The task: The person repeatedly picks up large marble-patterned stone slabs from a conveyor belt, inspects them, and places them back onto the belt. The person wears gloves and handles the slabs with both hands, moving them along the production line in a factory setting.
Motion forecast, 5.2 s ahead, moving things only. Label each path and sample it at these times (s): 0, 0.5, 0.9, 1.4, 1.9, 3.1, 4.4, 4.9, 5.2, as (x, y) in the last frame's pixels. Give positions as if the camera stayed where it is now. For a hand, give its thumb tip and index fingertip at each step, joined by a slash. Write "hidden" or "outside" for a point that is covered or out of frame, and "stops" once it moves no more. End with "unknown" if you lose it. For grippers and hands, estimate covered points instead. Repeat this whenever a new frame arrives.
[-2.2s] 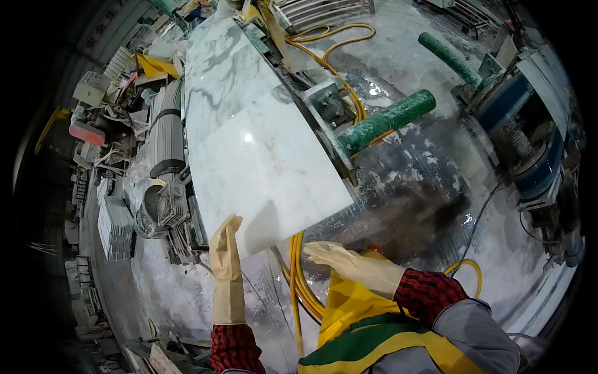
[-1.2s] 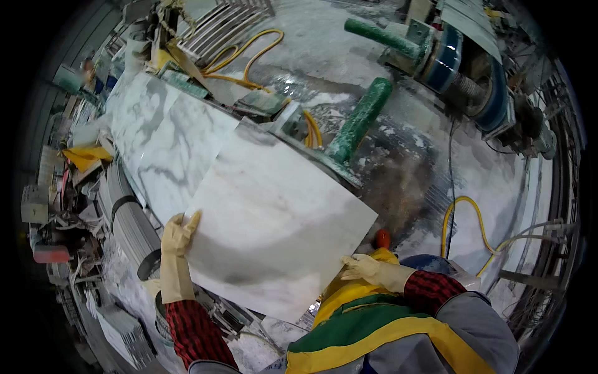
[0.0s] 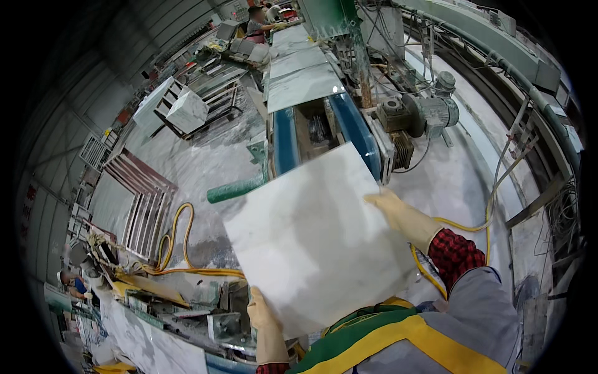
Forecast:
white marble slab with faint veins: (313, 238) (326, 199) (320, 174) (307, 143) (306, 124) (306, 115) (296, 118) stops
left hand: (252, 288)/(263, 291) (269, 228)/(276, 233) (277, 208)/(280, 216) (279, 220)/(288, 224) (276, 194)/(286, 201) (281, 175)/(291, 184) (265, 205)/(277, 212) (230, 371)/outside outside
right hand: (363, 196)/(361, 196) (373, 174)/(377, 172) (404, 190)/(400, 194) (396, 192)/(389, 198) (382, 174)/(376, 183) (374, 154)/(368, 170) (356, 177)/(356, 194) (364, 235)/(370, 242) (372, 272)/(376, 277)

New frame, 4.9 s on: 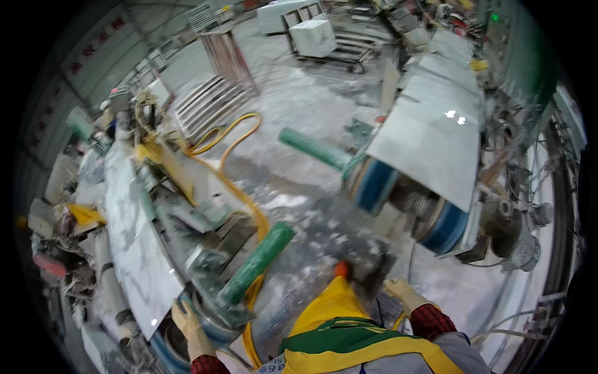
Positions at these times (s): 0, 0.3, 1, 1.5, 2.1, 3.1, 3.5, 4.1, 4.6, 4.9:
white marble slab with dark branching veins: (149, 276) (149, 276) (149, 276) (154, 283) (158, 288) (162, 289) (159, 290) (161, 290) (163, 291) (167, 293)
left hand: (182, 301)/(176, 299) (179, 348)/(174, 346) (168, 342)/(154, 336) (164, 327)/(153, 321) (163, 335)/(154, 327) (166, 335)/(158, 328) (163, 339)/(155, 333) (165, 340)/(158, 336) (168, 335)/(159, 328) (168, 326)/(157, 319)
right hand: (384, 279)/(382, 288) (361, 313)/(360, 318) (301, 314)/(304, 315) (200, 310)/(195, 299) (191, 295)/(183, 282) (195, 298)/(186, 284) (172, 272)/(165, 263) (179, 276)/(173, 266) (191, 298)/(184, 289) (194, 301)/(186, 288)

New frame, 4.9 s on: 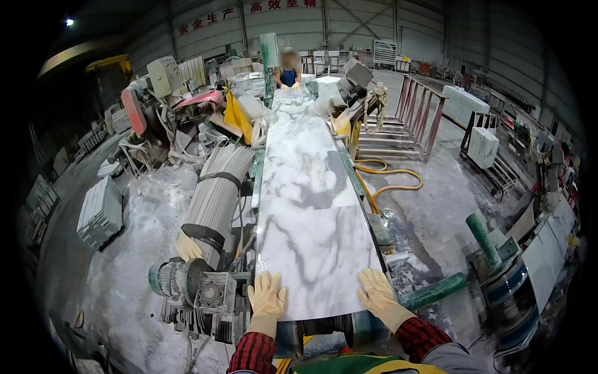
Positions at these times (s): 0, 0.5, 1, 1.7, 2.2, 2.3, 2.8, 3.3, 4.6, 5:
white marble slab with dark branching veins: (315, 262) (315, 264) (316, 264) (315, 269) (316, 270) (316, 270) (317, 273) (317, 275) (318, 283) (318, 285)
left hand: (284, 291)/(276, 276) (282, 285)/(274, 270) (281, 286)/(273, 272) (280, 290)/(273, 276) (280, 292)/(273, 278) (280, 292)/(273, 279) (281, 294)/(273, 281) (281, 297)/(273, 283) (279, 302)/(273, 290) (278, 304)/(272, 291)
right hand: (360, 291)/(362, 275) (357, 274)/(356, 261) (357, 274)/(358, 260) (357, 277)/(357, 263) (358, 279)/(359, 266) (358, 280)/(359, 266) (358, 282)/(359, 268) (360, 284)/(361, 271) (366, 298)/(366, 285) (368, 302)/(368, 290)

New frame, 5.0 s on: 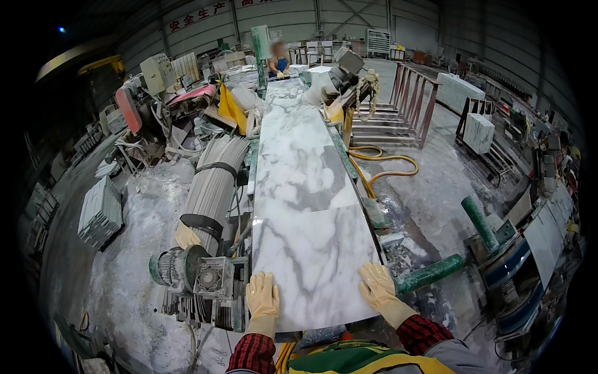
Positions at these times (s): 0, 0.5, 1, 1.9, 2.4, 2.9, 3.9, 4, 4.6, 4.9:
white marble slab with dark branching veins: (314, 267) (315, 270) (314, 272) (316, 275) (318, 279) (319, 281) (325, 275) (328, 276) (450, 280) (487, 299)
left hand: (276, 288)/(270, 275) (276, 291)/(270, 278) (276, 294)/(270, 282) (275, 299)/(268, 286) (273, 304)/(268, 290) (273, 304)/(270, 288) (277, 220)/(270, 212) (276, 222)/(270, 215) (383, 251)/(375, 251) (445, 268)/(440, 272)
right hand: (364, 283)/(363, 270) (364, 287)/(364, 273) (370, 305)/(371, 291) (372, 309)/(372, 297) (389, 327)/(387, 316) (369, 345)/(361, 346) (324, 338)/(321, 330) (323, 340)/(322, 331) (468, 333)/(470, 329) (509, 327)/(506, 326)

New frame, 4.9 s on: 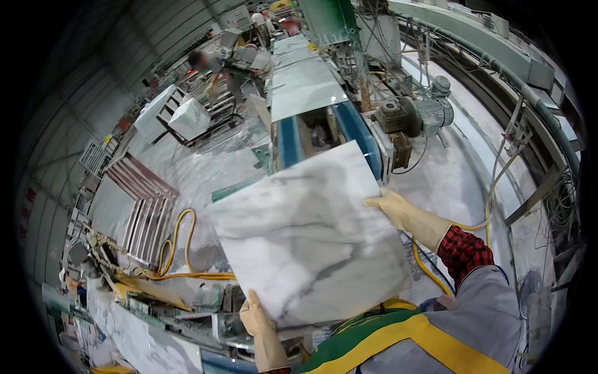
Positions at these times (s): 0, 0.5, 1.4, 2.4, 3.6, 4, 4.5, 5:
white marble slab with dark branching veins: (308, 238) (319, 168) (289, 120) (309, 107) (292, 94) (295, 94) (297, 94) (285, 75)
left hand: (251, 291)/(258, 290) (277, 233)/(279, 241) (279, 194)/(285, 200) (280, 208)/(290, 211) (288, 188)/(297, 196) (287, 184)/(296, 193) (288, 183)/(299, 192) (293, 160)/(294, 162)
right hand: (364, 203)/(363, 200) (377, 178)/(378, 179) (394, 195)/(392, 201) (390, 183)/(384, 195) (369, 162)/(365, 175) (370, 164)/(366, 176) (368, 162)/(368, 176) (361, 146)/(367, 156)

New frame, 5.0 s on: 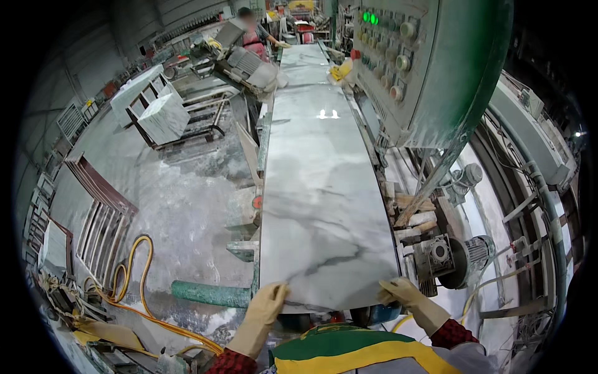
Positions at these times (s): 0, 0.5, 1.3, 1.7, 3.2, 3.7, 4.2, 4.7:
white marble slab with dark branching veins: (325, 243) (313, 235) (314, 259) (316, 265) outside stops
left hand: (286, 291)/(285, 286) (306, 293)/(302, 274) (267, 351)/(255, 342) outside unknown
right hand: (380, 288)/(381, 294) (354, 283)/(358, 263) (359, 256)/(359, 238) (362, 256)/(357, 241) outside outside outside outside

